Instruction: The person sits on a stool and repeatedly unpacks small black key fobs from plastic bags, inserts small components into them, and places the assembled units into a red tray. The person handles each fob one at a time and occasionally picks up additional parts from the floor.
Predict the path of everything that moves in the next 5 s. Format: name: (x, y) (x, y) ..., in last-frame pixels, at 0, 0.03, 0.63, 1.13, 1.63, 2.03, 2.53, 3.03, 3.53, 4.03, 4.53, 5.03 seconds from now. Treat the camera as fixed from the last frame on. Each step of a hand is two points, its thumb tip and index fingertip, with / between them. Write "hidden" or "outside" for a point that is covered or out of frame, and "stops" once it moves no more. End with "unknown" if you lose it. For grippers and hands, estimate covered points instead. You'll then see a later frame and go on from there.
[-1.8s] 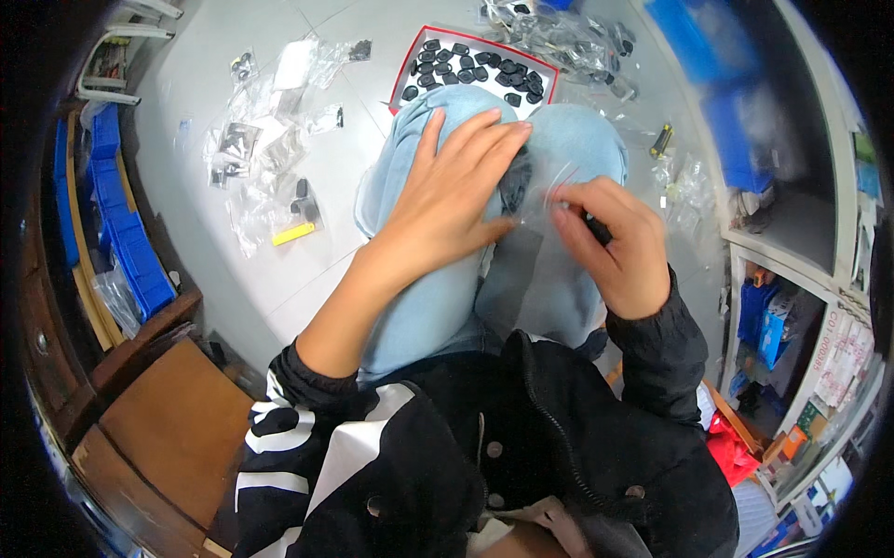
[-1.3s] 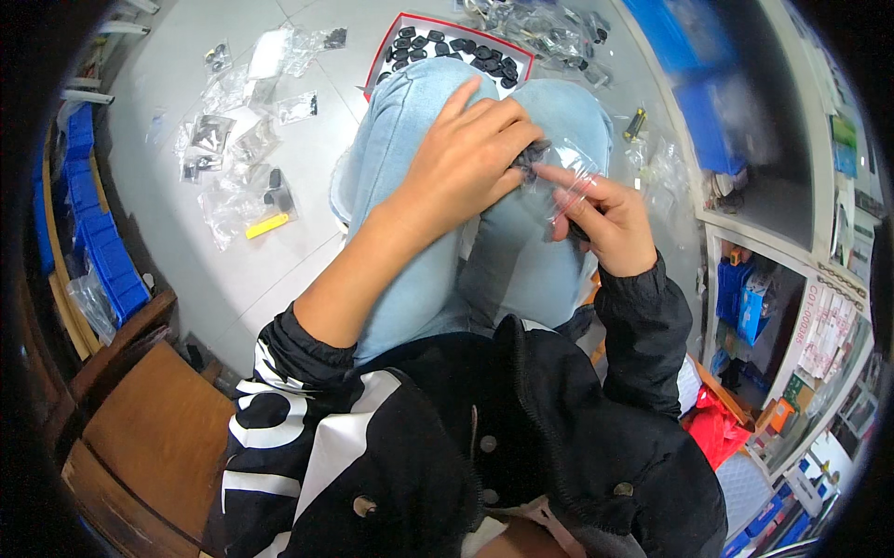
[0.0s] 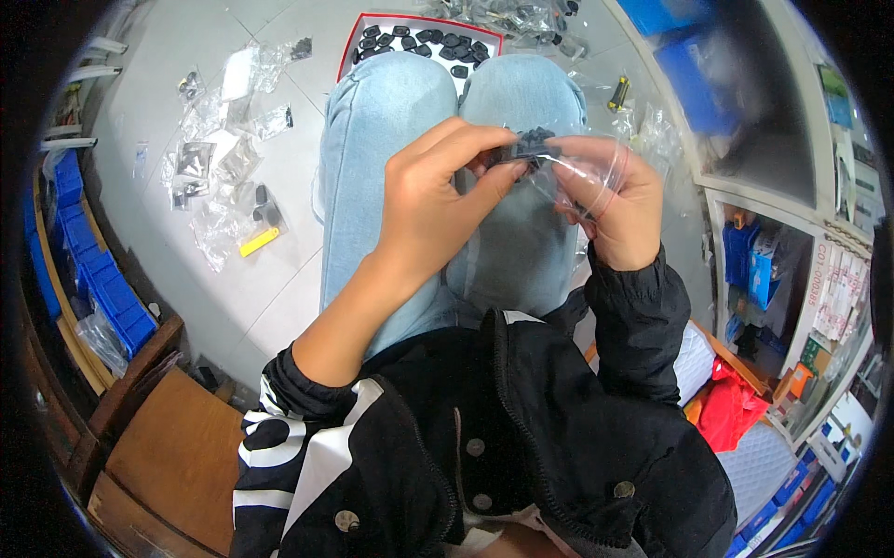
small clear bag of black inserts: (562, 163) (561, 162) (456, 75) (324, 135) (294, 153) (277, 144) (277, 144) (277, 144) (277, 144) (277, 144) hidden hidden
plain black key fob: hidden hidden (519, 126) (312, 87) (469, 28) (452, 39) outside outside outside outside stops
small black insert: hidden hidden hidden hidden (443, 12) (417, 23) outside outside outside outside stops
left hand: (512, 168)/(511, 143) (512, 168)/(508, 141) (408, 137)/(370, 61) (268, 125)/(274, 120) (282, 160)/(282, 161) (231, 156)/(228, 153) outside outside outside outside outside outside
right hand: (554, 169)/(550, 150) (557, 169)/(552, 150) (469, 59)/(468, 66) (285, 72)/(292, 72) (452, 3)/(450, 9) (430, 15)/(427, 21) outside outside outside outside outside outside

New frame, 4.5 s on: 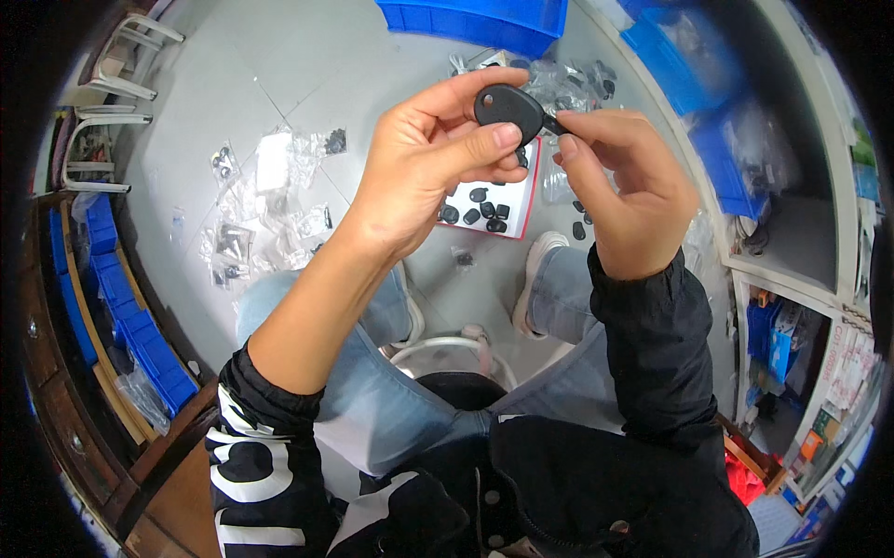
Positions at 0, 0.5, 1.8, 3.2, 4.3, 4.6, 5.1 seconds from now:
plain black key fob: (508, 113) (512, 114) (525, 128) (526, 129) (526, 121) (537, 131) (526, 131)
left hand: (515, 129)/(519, 78) (505, 119)/(524, 87) (499, 116)/(534, 114) (532, 129)/(542, 157) (510, 107)/(548, 146) (523, 124)/(551, 154) (453, 85)/(459, 113)
right hand: (568, 147)/(568, 124) (571, 136)/(556, 100) (585, 135)/(574, 114) (578, 119)/(539, 112) (574, 127)/(535, 104) (584, 135)/(540, 111) (548, 138)/(541, 130)

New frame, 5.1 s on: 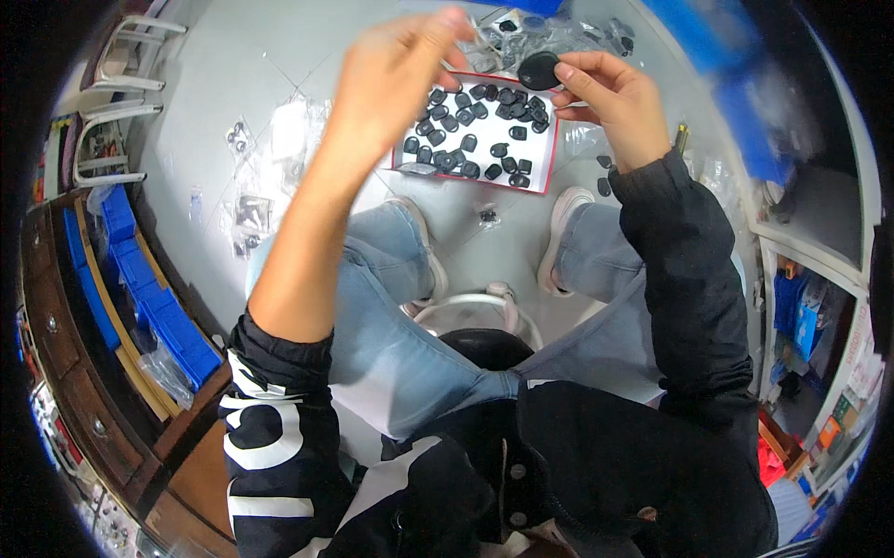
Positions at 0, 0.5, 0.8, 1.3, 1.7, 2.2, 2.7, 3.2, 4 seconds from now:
red tray of key fobs: (475, 133) (475, 133) (475, 133) (475, 133) (475, 133) (475, 133) (455, 134) (434, 73) (424, 42)
plain black key fob: (541, 71) (527, 165) (528, 172) hidden hidden hidden hidden hidden hidden
left hand: (458, 19)/(468, 51) (409, 198)/(409, 165) (465, 279)/(480, 243) (479, 272)/(484, 244) (431, 145)/(425, 128) (447, 257)/(438, 235) (483, 318)/(492, 269) (459, 292)/(477, 268) (436, 246)/(451, 206)
right hand: (563, 76)/(556, 70) (532, 161)/(534, 161) (529, 153)/(530, 152) (533, 199)/(534, 199) (747, 249)/(751, 228) (544, 155)/(563, 150) (515, 189)/(518, 187) (448, 141)/(448, 138) (485, 55)/(476, 41)

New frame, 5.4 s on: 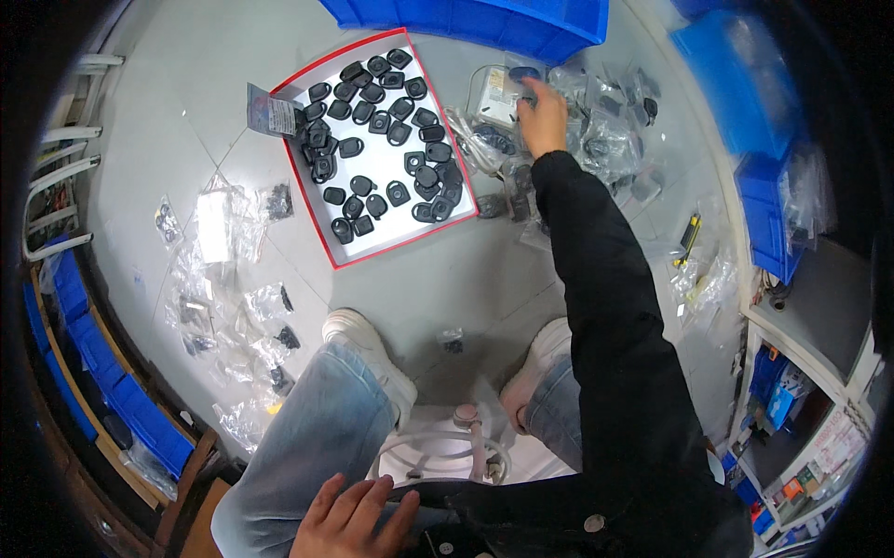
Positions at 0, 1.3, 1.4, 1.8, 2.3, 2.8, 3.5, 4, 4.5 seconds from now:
frosted key fob bag: hidden outside outside (568, 556) (512, 503) (511, 507) (519, 513) (502, 503) (505, 485)
black key fob with blue logo: hidden outside outside (569, 556) hidden hidden hidden hidden hidden
left hand: (396, 536)/(410, 498) outside outside outside (510, 499)/(479, 502) (517, 511)/(486, 508) (518, 521)/(504, 502) (506, 505)/(487, 490) (458, 502)/(450, 491)
right hand: (522, 101)/(524, 80) outside outside/(634, 544) (672, 523)/(649, 493) (507, 523)/(506, 495) (520, 518)/(516, 510) (522, 527)/(528, 511) (516, 511)/(527, 495) (519, 482)/(536, 468)

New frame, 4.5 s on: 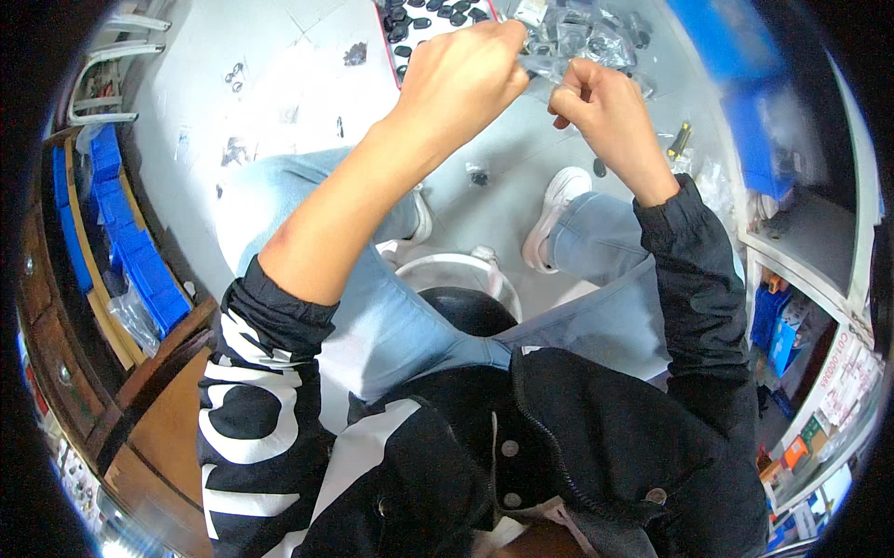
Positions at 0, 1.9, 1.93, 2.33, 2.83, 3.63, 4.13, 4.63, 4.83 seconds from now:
frosted key fob bag: (542, 77) (616, 22) (606, 22) (590, 32) (763, 182) hidden hidden hidden hidden
black key fob with blue logo: hidden (576, 26) (564, 27) (525, 50) (544, 73) (575, 47) (619, 40) stops
left hand: (511, 66)/(508, 50) (512, 10)/(541, 7) (510, 6)/(543, 9) (509, 14)/(565, 39) (537, 44)/(569, 20) (607, 40)/outside (607, 52)/(625, 11) (601, 46)/(609, 1) (585, 35)/outside
right hand: (552, 95)/(563, 107) (687, 36)/(680, 16) (678, 40)/(672, 18) (666, 64)/(657, 31) (779, 204)/(776, 201) (592, 94)/(569, 68) (605, 66)/(587, 30) (615, 74)/(598, 35) (627, 73)/(604, 45)

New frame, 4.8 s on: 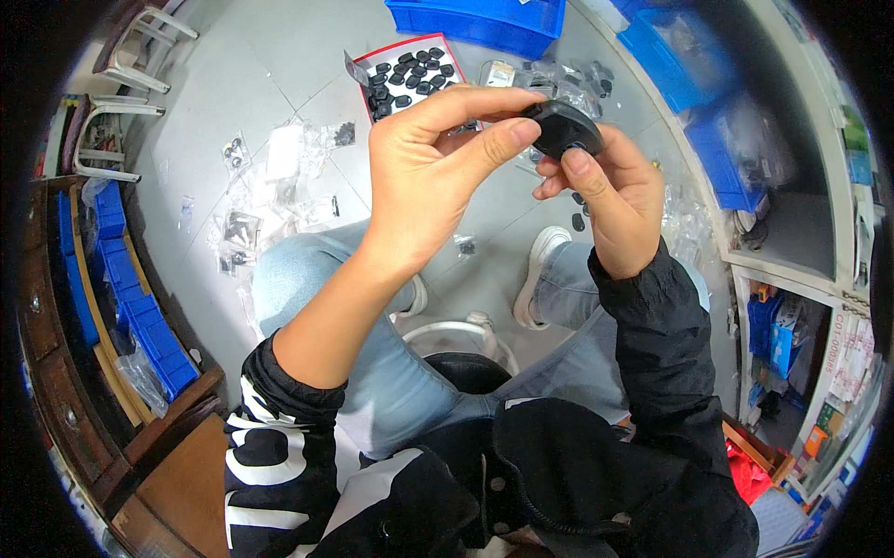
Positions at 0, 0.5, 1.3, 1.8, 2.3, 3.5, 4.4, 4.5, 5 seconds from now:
black key fob with blue logo: (563, 130) (566, 137) (555, 126) (562, 129) (543, 123) (557, 132) (619, 80) (622, 77) (554, 131)
large clear bag with a few black shells: hidden hidden hidden hidden hidden hidden (260, 332) (260, 332) (292, 297)
left hand: (532, 137)/(533, 101) (522, 132)/(527, 111) (507, 103)/(512, 92) (527, 119)/(540, 91) (531, 121)/(527, 91) (531, 128)/(545, 81) (559, 40)/(521, 20) (367, 117)/(345, 106) (275, 317)/(276, 310)
right hand: (571, 159)/(553, 132) (571, 166)/(562, 131) (606, 145)/(565, 118) (610, 138)/(568, 115) (598, 142)/(566, 118) (578, 160)/(589, 130) (642, 96)/(631, 76) (634, 95)/(624, 81) (564, 141)/(559, 131)

